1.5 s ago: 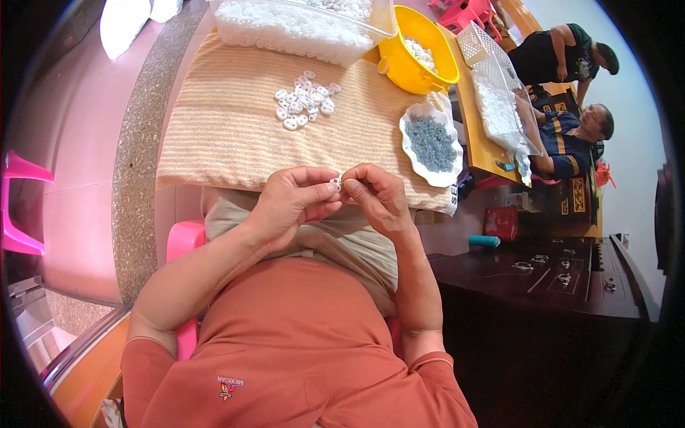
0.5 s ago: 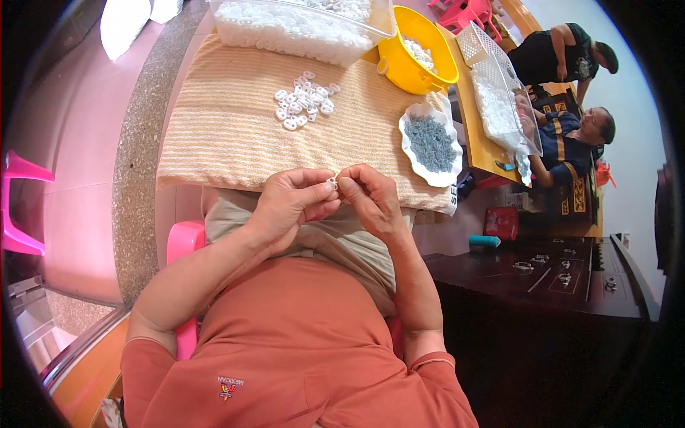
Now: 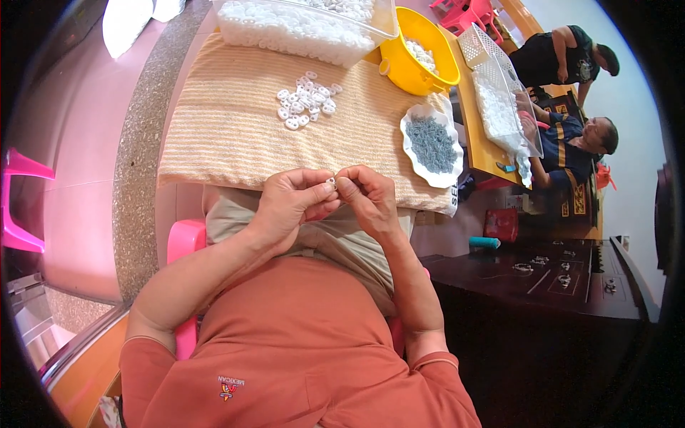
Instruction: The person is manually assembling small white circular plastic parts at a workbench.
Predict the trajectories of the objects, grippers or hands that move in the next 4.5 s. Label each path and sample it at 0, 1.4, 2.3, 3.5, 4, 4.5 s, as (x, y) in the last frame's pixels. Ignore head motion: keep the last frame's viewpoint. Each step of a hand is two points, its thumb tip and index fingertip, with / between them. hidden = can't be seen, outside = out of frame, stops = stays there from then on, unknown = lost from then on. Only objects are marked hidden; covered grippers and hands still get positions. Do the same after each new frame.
right hand: (339, 180)/(335, 182) (342, 179)/(336, 182) (350, 175)/(337, 174) (353, 158)/(346, 159) (334, 114)/(336, 107) (332, 118)/(337, 115)

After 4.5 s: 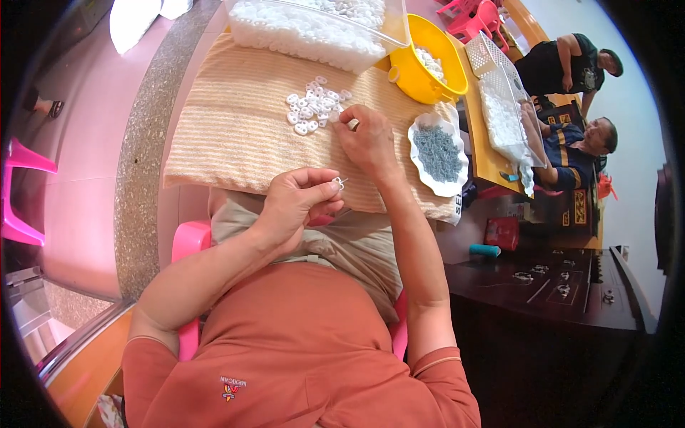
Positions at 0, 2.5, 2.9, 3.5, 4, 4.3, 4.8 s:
right hand: (341, 124)/(345, 122) (342, 123)/(342, 119) (349, 123)/(345, 119) (355, 129)/(352, 124) (377, 141)/(375, 134) (360, 141)/(361, 135) (357, 146)/(358, 142)

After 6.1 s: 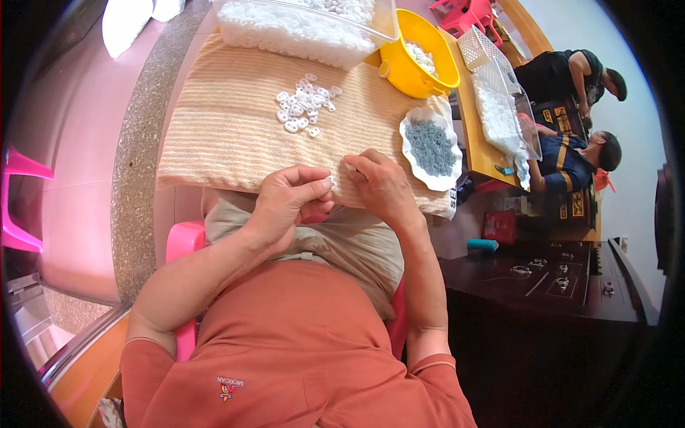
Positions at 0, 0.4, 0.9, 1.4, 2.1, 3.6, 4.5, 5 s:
white plastic housing part: (330, 182) (331, 182) (333, 188) (334, 188) (334, 189) (337, 192) stops
white oval plastic cover: (351, 167) (356, 169) (351, 178) (356, 175) (352, 173) (346, 182) (341, 188) (342, 190)
left hand: (325, 181)/(326, 176) (325, 181)/(327, 176) (328, 185)/(329, 180) (328, 185)/(329, 180) (327, 185)/(329, 181) (329, 188)/(331, 185) stops
right hand: (354, 170)/(351, 160) (356, 177)/(353, 162) (352, 186)/(347, 170) (357, 182)/(352, 169) (356, 179)/(350, 165) (352, 187)/(344, 172) (346, 193)/(336, 179) (347, 196)/(337, 179)

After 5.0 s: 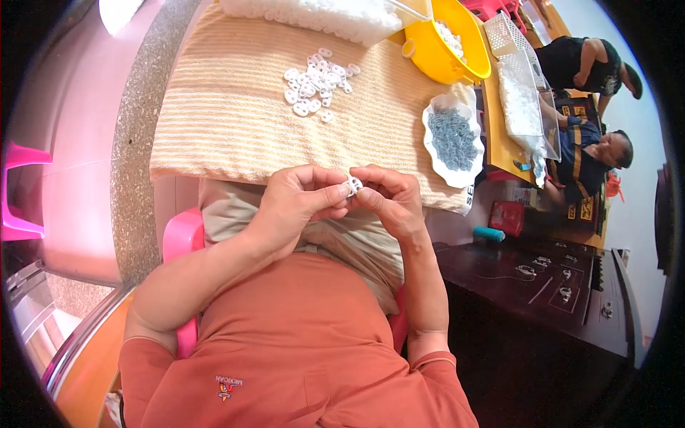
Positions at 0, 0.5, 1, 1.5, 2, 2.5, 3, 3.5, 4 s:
white oval plastic cover: (355, 184) (354, 187) (357, 187) (356, 190) (358, 199) (366, 193) hidden hidden hidden
right hand: (361, 192)/(350, 172) (358, 195)/(349, 176) (359, 196)/(351, 176) (359, 202)/(355, 177) (356, 213)/(354, 188) (362, 203)/(362, 187) (427, 122)/(423, 115) (381, 101)/(379, 93) (348, 92)/(354, 86)

